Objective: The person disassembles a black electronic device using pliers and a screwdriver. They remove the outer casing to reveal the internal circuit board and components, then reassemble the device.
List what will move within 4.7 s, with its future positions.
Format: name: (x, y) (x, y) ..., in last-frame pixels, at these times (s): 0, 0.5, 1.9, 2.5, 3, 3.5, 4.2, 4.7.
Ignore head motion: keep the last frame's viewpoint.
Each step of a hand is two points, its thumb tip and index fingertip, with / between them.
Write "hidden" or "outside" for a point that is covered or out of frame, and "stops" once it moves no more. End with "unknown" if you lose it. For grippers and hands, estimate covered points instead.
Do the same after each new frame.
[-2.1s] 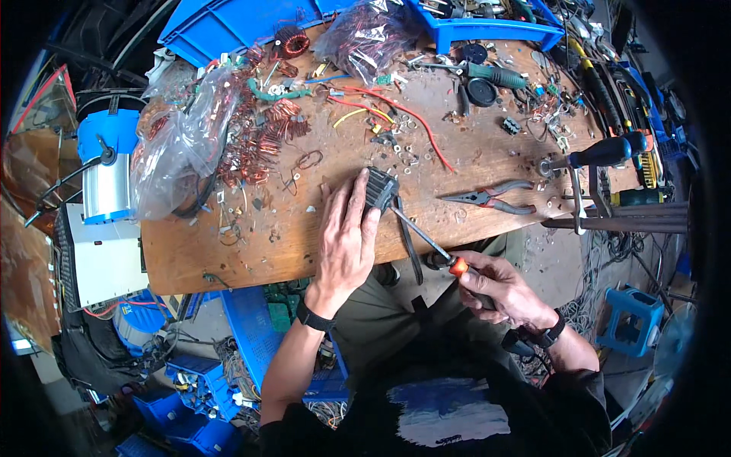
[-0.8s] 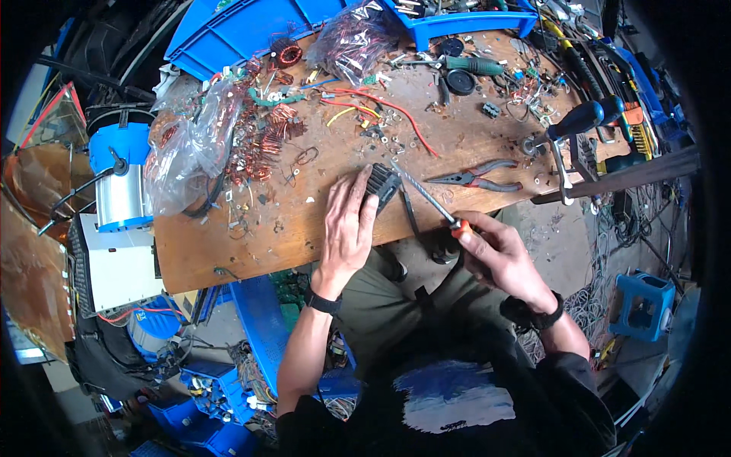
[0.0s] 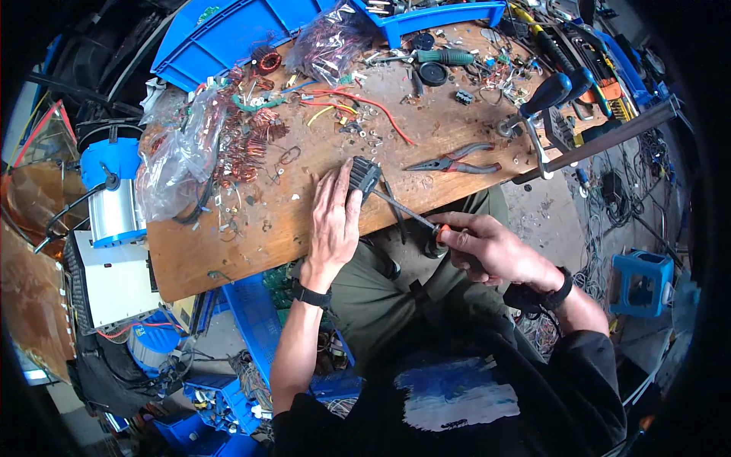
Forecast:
orange and grey screwdriver: (440, 232) (437, 234) (428, 219) (454, 207) (446, 205) (451, 208) (440, 186) (442, 184)
right hand: (447, 233)/(431, 228) (450, 223)/(423, 229) (431, 218)/(416, 221) (458, 215)/(452, 211) (449, 201)/(443, 211) (453, 199)/(451, 214) (452, 200)/(436, 182) (444, 181)/(433, 185)

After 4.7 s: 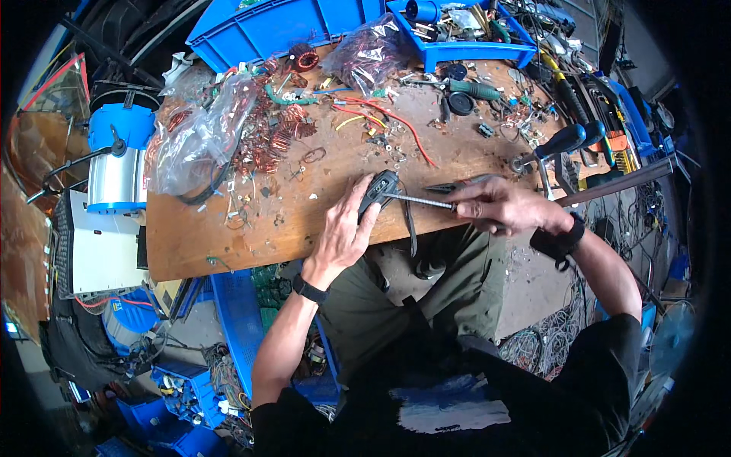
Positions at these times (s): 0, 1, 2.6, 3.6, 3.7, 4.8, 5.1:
orange and grey screwdriver: (457, 207) (447, 209) (439, 232) (426, 237) (423, 236) (424, 240) (452, 214)
right hand: (460, 203)/(447, 207) (450, 223)/(443, 204) (429, 229)/(432, 246) (423, 234)/(423, 250) (422, 235)/(421, 251) (423, 238)/(426, 235) (453, 223)/(454, 213)

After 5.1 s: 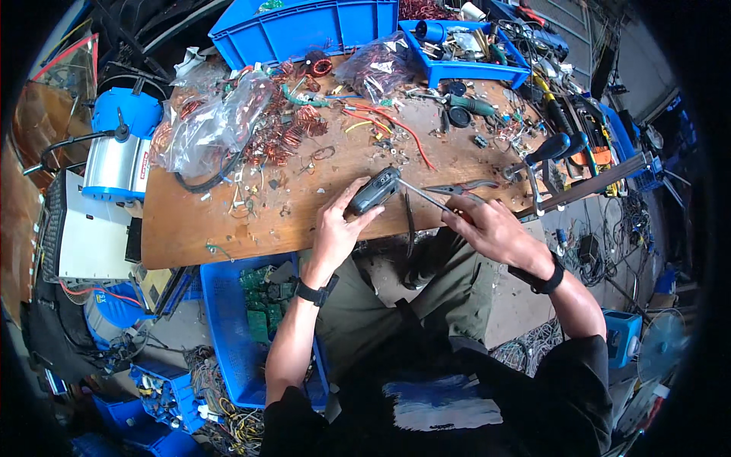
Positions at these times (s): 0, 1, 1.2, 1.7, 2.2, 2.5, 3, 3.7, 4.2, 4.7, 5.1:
orange and grey screwdriver: (450, 211) (450, 239) (451, 231) (440, 217) (440, 222) (433, 202) (434, 212) (440, 216) (424, 226) (432, 229) (435, 234)
black two-way radio body: (377, 191) (377, 199) (374, 202) (384, 200) (391, 197) (389, 199) (385, 195) (381, 197) (363, 205) (357, 200) (347, 203)
left hand: (376, 210)/(366, 180) (371, 182)/(375, 160) (371, 176)/(354, 158) (380, 173)/(361, 160) (385, 167)/(370, 154) (386, 170)/(367, 151) (381, 166)/(363, 147) (388, 173)/(363, 147) (366, 186)/(326, 179) (336, 201)/(361, 182) (332, 196)/(347, 180)
right hand: (451, 219)/(452, 211) (451, 246)/(446, 235) (452, 233)/(445, 225) (444, 236)/(444, 228) (426, 225)/(425, 222) (442, 220)/(449, 213) (423, 216)/(424, 223) (431, 221)/(431, 214) (410, 233)/(423, 239) (422, 230)/(416, 230) (427, 236)/(419, 241)

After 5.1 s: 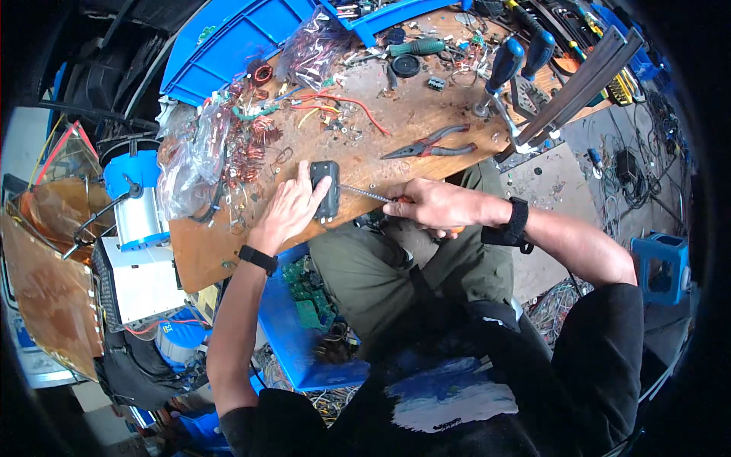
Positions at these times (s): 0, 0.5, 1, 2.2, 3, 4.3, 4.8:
orange and grey screwdriver: (400, 205) (381, 210) (392, 193) (427, 139) (402, 94) stops
black two-way radio body: (327, 191) (324, 192) (335, 183) (323, 196) (372, 214) (379, 179) (359, 163)
black battery back cover: hidden hidden hidden hidden (356, 222) (365, 195) (346, 180)
red and grey needle-nose pliers: (424, 149) (424, 149) (424, 149) (424, 149) (424, 149) (424, 149) (433, 124)
left hand: (309, 190)/(320, 169) (324, 189)/(303, 167) (315, 188)/(325, 161) (328, 209)/(307, 176) (364, 238)/(347, 193) (384, 209)/(357, 169) (368, 197)/(332, 153)
right hand: (390, 211)/(392, 214) (369, 227)/(384, 229) (367, 203)/(390, 200) (439, 158)/(428, 126) (368, 205)/(353, 187) (378, 181)/(365, 157) (397, 116)/(385, 110)

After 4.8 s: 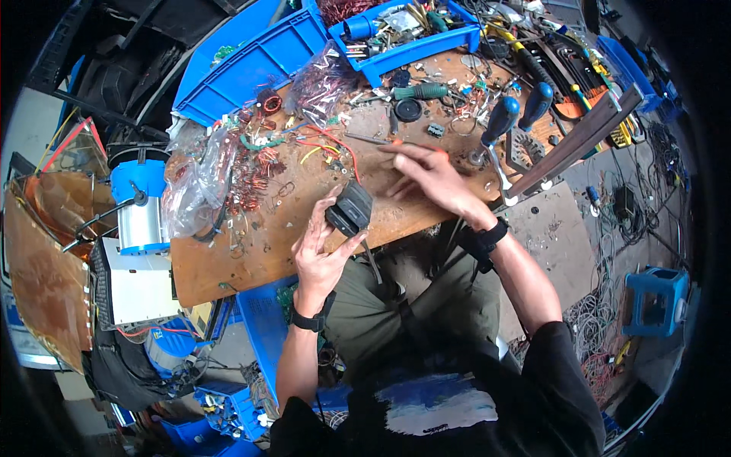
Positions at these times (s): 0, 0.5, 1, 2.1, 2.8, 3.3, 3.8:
black two-way radio body: (355, 206) (369, 226) (387, 255) (413, 248) (416, 214) (386, 191) (396, 200)
black battery back cover: (342, 221) (355, 239) (370, 259) (401, 260) (386, 271) (348, 266) (354, 265)
left hand: (361, 237)/(330, 195) (380, 264)/(370, 235) (399, 303)/(353, 237) (414, 291)/(382, 251) (394, 296)/(370, 261) (320, 278)/(358, 260) (327, 276)/(364, 259)
right hand: (394, 163)/(384, 154) (377, 227)/(375, 191) (390, 284)/(379, 214) (414, 276)/(418, 204) (428, 230)/(417, 183) (396, 191)/(376, 167) (391, 170)/(389, 176)

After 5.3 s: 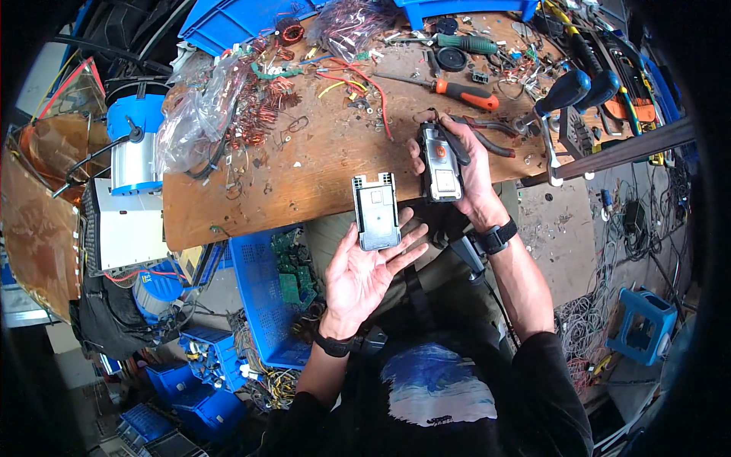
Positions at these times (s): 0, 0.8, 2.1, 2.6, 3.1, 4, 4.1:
black two-way radio body: (441, 163) (424, 158) (417, 159) (423, 164) (460, 245) (432, 256) (433, 255)
black battery back cover: (377, 213) (414, 197) (403, 174) (393, 196) (383, 237) (394, 242) (395, 242)
left hand: (350, 225)/(386, 200) (422, 217)/(393, 181) (410, 195)/(388, 167) (392, 224)/(372, 187) (344, 246)/(395, 231) (374, 261)/(391, 240) (376, 262)/(391, 240)
right hand: (448, 118)/(421, 119) (435, 121)/(424, 119) (424, 121)/(419, 120) (433, 116)/(429, 115) (442, 216)/(438, 191) (420, 225)/(418, 221) (420, 225)/(418, 221)

